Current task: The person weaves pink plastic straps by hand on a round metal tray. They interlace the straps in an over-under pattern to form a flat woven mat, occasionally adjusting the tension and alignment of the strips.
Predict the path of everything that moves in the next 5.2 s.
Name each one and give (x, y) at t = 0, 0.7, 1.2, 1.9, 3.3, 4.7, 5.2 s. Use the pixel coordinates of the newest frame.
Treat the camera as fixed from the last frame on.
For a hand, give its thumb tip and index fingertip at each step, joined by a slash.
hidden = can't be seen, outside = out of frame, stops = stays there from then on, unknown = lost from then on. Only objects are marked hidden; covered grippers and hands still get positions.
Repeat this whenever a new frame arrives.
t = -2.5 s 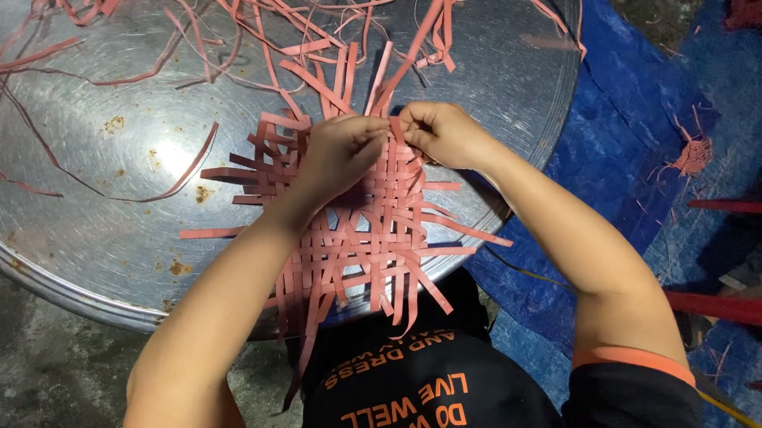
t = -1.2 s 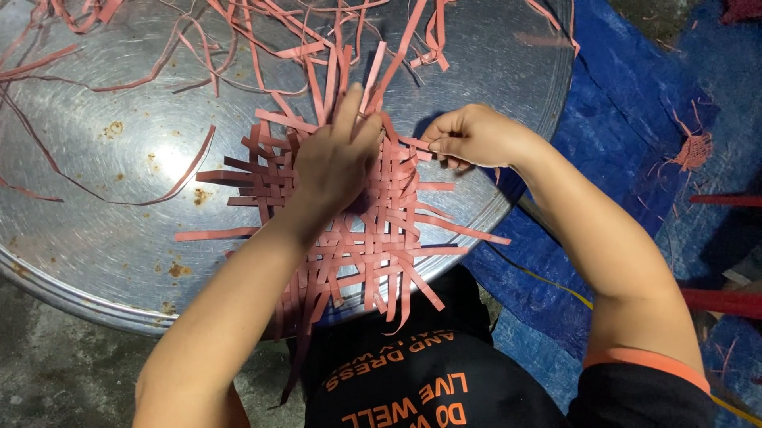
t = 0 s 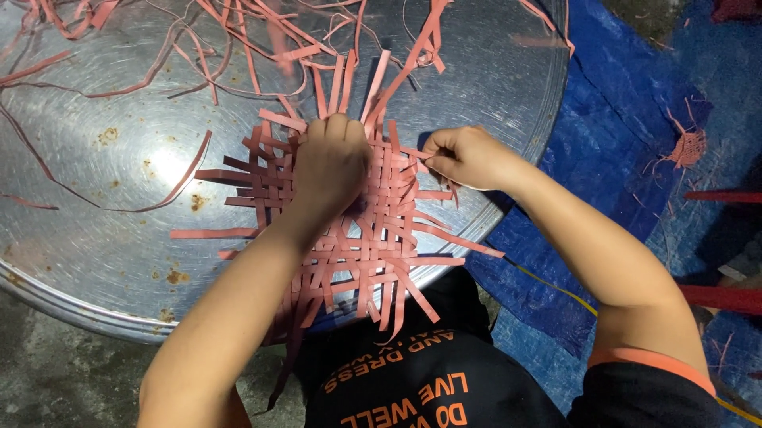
pink woven strap mat: (336, 216) (330, 221) (331, 219) (332, 219) (327, 220) (315, 215) (315, 213)
left hand: (363, 141)/(349, 150) (366, 142)/(355, 151) (367, 138)/(356, 145) (358, 141)/(357, 151) (361, 144)/(375, 137) (361, 137)/(362, 137) (363, 127)/(356, 125)
right hand: (429, 168)/(426, 166) (409, 165)/(412, 165) (405, 144)/(406, 143) (410, 149)/(412, 138) (394, 152)/(392, 148) (407, 178)/(402, 154) (413, 157)/(420, 146)

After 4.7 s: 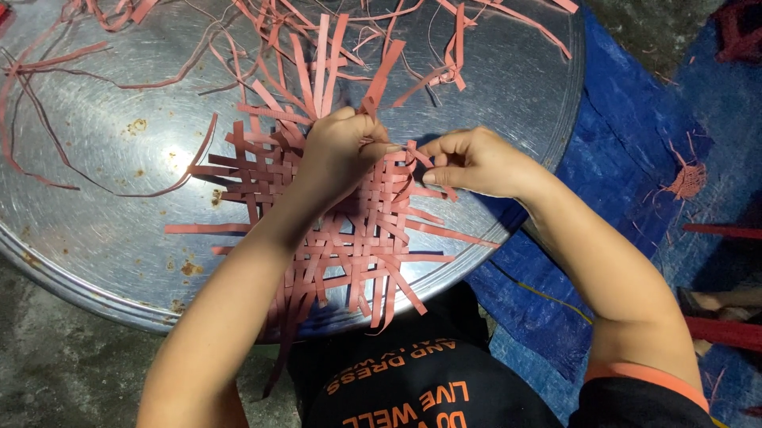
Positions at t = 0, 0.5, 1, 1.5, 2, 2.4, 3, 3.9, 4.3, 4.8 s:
left hand: (381, 145)/(383, 145) (385, 136)/(379, 133) (389, 135)/(383, 132) (390, 135)/(383, 133) (401, 137)/(393, 136) (400, 135)/(394, 135) (397, 133)/(391, 131) (395, 140)/(394, 139) (395, 142)/(393, 143) (388, 142)/(382, 152)
right hand: (423, 187)/(420, 164) (431, 167)/(438, 157) (435, 169)/(422, 163) (435, 191)/(415, 157) (416, 183)/(421, 179) (413, 167)/(422, 161) (419, 156)/(415, 148) (423, 152)/(430, 143) stops

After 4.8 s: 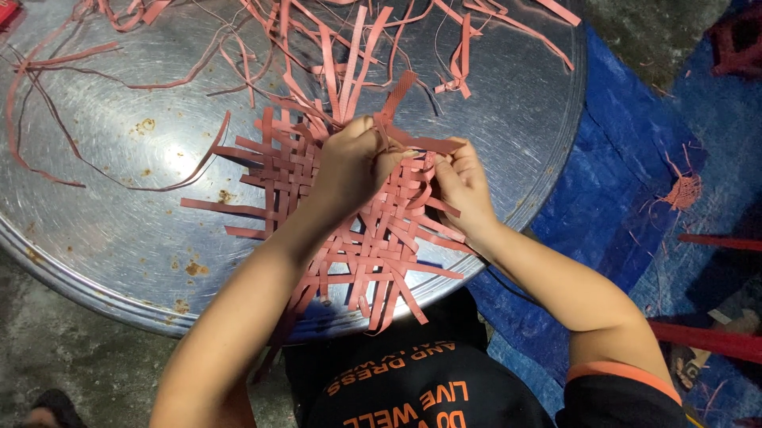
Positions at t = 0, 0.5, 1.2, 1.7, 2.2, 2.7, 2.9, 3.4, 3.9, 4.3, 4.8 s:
pink woven strap mat: (341, 213) (339, 210) (335, 208) (333, 209) (330, 209) (329, 210) (328, 210) stops
left hand: (394, 146)/(389, 156) (382, 147)/(380, 157) (386, 148)/(385, 150) (370, 134)/(365, 154) (382, 140)/(381, 145) (373, 174)/(368, 162) (371, 172)/(364, 173) (366, 170)/(364, 168) (374, 167)/(367, 172) (372, 171)/(365, 167) (368, 175)/(364, 174)
right hand: (434, 155)/(438, 146) (431, 156)/(440, 153) (427, 158)/(437, 154) (421, 174)/(421, 146) (402, 185)/(412, 135) (395, 190)/(395, 140) (395, 189)/(396, 143) (393, 189)/(397, 151) stops

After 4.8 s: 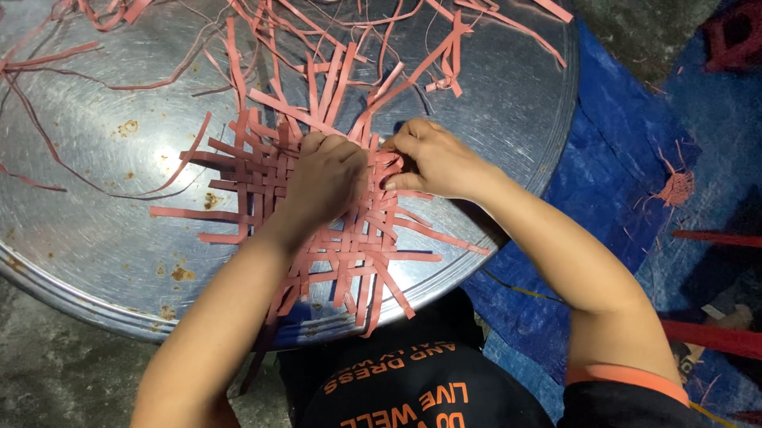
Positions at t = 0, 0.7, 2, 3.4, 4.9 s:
left hand: (362, 172)/(358, 171) (371, 164)/(358, 169) (369, 165)/(358, 167) (355, 168)/(357, 153) (331, 131)/(335, 136)
right hand: (387, 189)/(387, 149) (382, 173)/(366, 109) (387, 170)/(388, 164) (362, 142)/(353, 139) (342, 140)/(374, 150)

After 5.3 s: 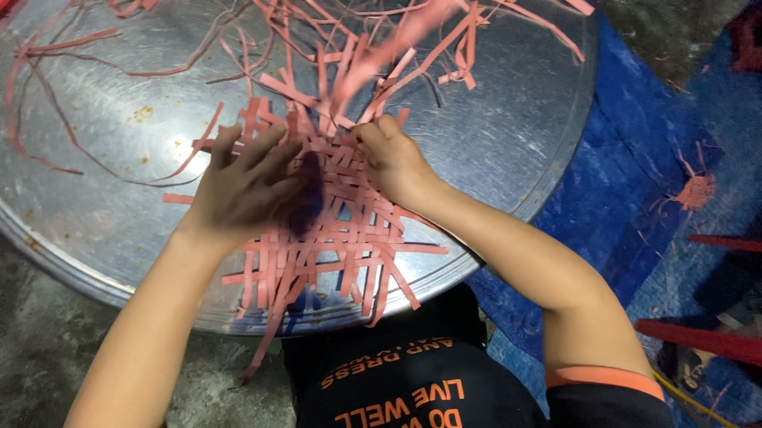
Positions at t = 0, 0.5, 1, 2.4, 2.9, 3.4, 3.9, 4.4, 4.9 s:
pink woven strap mat: (325, 204) (334, 215) (336, 223) (335, 220) (336, 220) (336, 218) stops
left hand: (310, 182)/(301, 180) (314, 213)/(323, 192) (346, 140)/(344, 147) (358, 120)/(360, 119) (355, 116)/(364, 120) (356, 105)/(360, 124) (356, 128)/(353, 128) (353, 145)/(358, 140) (343, 124)/(343, 116)
right hand: (357, 142)/(366, 152) (358, 148)/(358, 143) (361, 152)/(360, 144) (370, 151)/(365, 140) (370, 151)/(367, 139) (365, 149)/(361, 145) (372, 144)/(370, 137) (357, 134)/(352, 130) (361, 136)/(359, 138)

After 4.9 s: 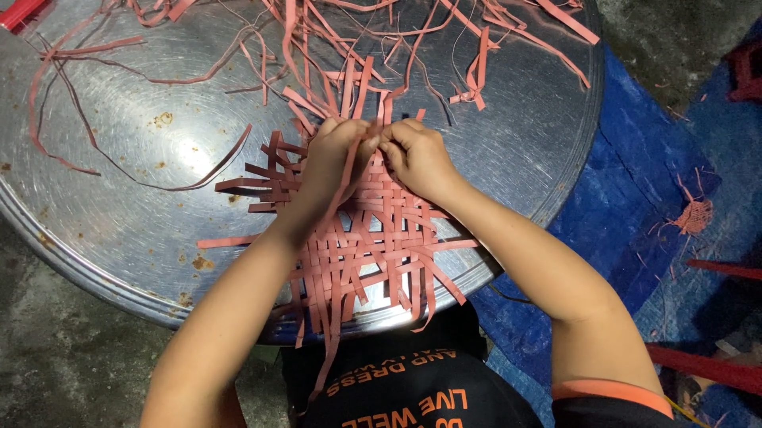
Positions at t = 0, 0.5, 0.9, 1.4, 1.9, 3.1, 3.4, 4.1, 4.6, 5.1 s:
left hand: (370, 131)/(369, 124) (351, 148)/(349, 152) (348, 156)/(353, 147) (354, 156)/(357, 149) (347, 158)/(352, 153) (386, 147)/(395, 138) (387, 155)/(390, 146) (389, 161)/(395, 150) (388, 161)/(398, 146) (392, 156)/(412, 151)
right hand: (383, 144)/(382, 145) (382, 152)/(376, 150) (394, 145)/(384, 136) (410, 158)/(412, 144) (411, 160)/(414, 146) (410, 193)/(417, 171) (420, 169)/(428, 175) (441, 146)/(443, 155) (439, 135)/(436, 138) (431, 123)/(429, 127)

